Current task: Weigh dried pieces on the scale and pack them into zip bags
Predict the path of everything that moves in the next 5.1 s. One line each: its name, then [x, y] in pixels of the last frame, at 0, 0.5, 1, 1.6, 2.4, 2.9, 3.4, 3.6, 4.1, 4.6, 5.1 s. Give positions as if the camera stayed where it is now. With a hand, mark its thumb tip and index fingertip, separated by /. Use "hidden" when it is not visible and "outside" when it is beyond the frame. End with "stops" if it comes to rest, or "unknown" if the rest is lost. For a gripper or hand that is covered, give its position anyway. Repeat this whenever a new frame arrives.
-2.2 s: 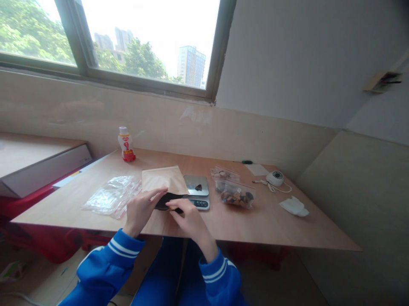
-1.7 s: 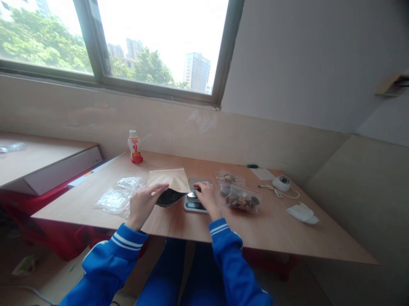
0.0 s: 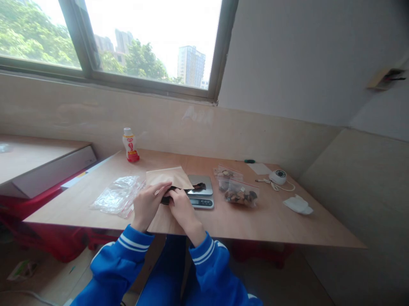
curled brown dried peel pieces: hidden [177, 184] [195, 180] stops
tan and dark dried peel piece: hidden hidden hidden hidden hidden hidden hidden [183, 195] [209, 185] [207, 190] [207, 190]
left hand: [166, 187]/[169, 183] [166, 178]/[167, 175] [160, 176]/[162, 173] [162, 178]/[165, 174] [167, 183]/[168, 179] [164, 191]/[167, 187] [165, 186]/[167, 182] [163, 182]/[166, 179] [165, 180]/[167, 176] [163, 180]/[165, 177] [162, 182]/[164, 178]
right hand: [173, 198]/[162, 196] [185, 197]/[182, 195] [200, 179]/[199, 178] [208, 179]/[205, 174] [176, 201]/[164, 196] unknown

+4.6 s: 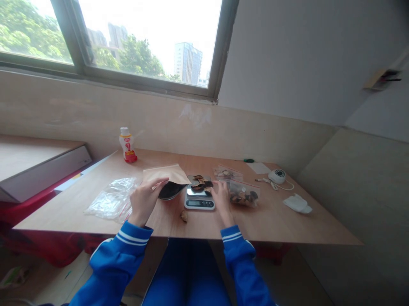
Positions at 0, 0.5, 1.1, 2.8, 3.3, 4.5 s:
small brown dried peel piece: [184, 218] [183, 216] [190, 188] hidden hidden hidden
left hand: [164, 183]/[165, 179] [163, 184]/[164, 180] [159, 185]/[162, 181] [165, 199]/[167, 195] [165, 190]/[167, 187] [161, 192]/[162, 188]
right hand: [212, 188]/[211, 183] [185, 217]/[179, 218] [193, 190]/[189, 189] [157, 202]/[155, 203] [174, 199]/[162, 198] [204, 180]/[202, 179]

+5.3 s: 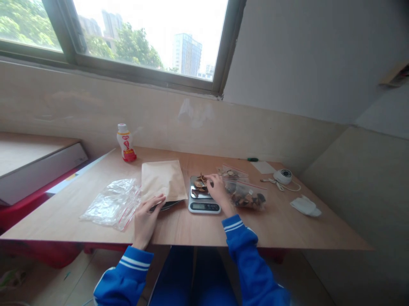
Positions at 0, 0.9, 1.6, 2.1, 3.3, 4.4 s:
brown kraft paper pouch: [163, 182] [165, 173] stops
clear zip bag with red seal: hidden hidden hidden [112, 202] [195, 187] [229, 190]
clear zip bag with red seal: hidden hidden hidden hidden [188, 197] [177, 213]
left hand: [164, 203]/[165, 198] [168, 205]/[168, 201] [161, 204]/[163, 193] [126, 207]/[126, 203] [180, 206]/[181, 193] [167, 198]/[166, 209]
right hand: [210, 181]/[204, 178] [230, 207]/[223, 208] [228, 208]/[222, 209] [228, 208]/[221, 208] [185, 205]/[183, 207] [231, 191]/[227, 190]

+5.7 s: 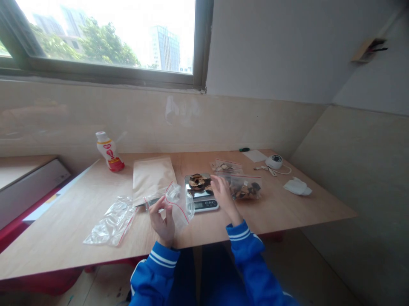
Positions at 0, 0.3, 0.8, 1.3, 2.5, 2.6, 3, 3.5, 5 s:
tan and dark dried peel piece: hidden [207, 186] [210, 179] [185, 203] hidden hidden hidden hidden hidden
bunch of brown dried peel pieces: [196, 179] [196, 179] [196, 179] [196, 179] [194, 183] [195, 183] [201, 181] [190, 189] hidden
right hand: [212, 183]/[209, 178] [206, 190]/[205, 183] [212, 182]/[212, 179] [184, 202]/[177, 203] [193, 190]/[188, 186] [196, 190]/[189, 187] [201, 184]/[197, 180] [187, 191]/[185, 186] [197, 185]/[192, 183]

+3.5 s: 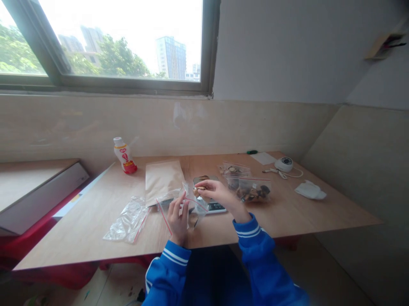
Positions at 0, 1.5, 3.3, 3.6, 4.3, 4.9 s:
left hand: [186, 203]/[185, 194] [184, 204]/[182, 193] [186, 203]/[185, 194] [183, 203]/[181, 194] [178, 204]/[175, 196] [179, 203]/[176, 196]
right hand: [197, 192]/[195, 187] [205, 186]/[201, 184] [191, 189]/[190, 183] [211, 179]/[207, 177] [215, 184]/[211, 182] [199, 181]/[199, 176]

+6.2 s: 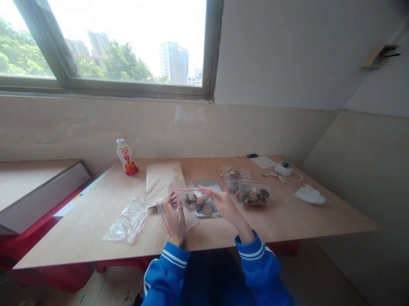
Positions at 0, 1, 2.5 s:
clear zip bag with red seal: [197, 204] [214, 216] [216, 220]
clear zip bag with red seal: [167, 217] [173, 214] [176, 215]
left hand: [180, 201]/[173, 192] [195, 202]/[195, 203] [193, 210]/[192, 210]
right hand: [208, 191]/[199, 186] [234, 200]/[226, 203] [239, 206]/[237, 207]

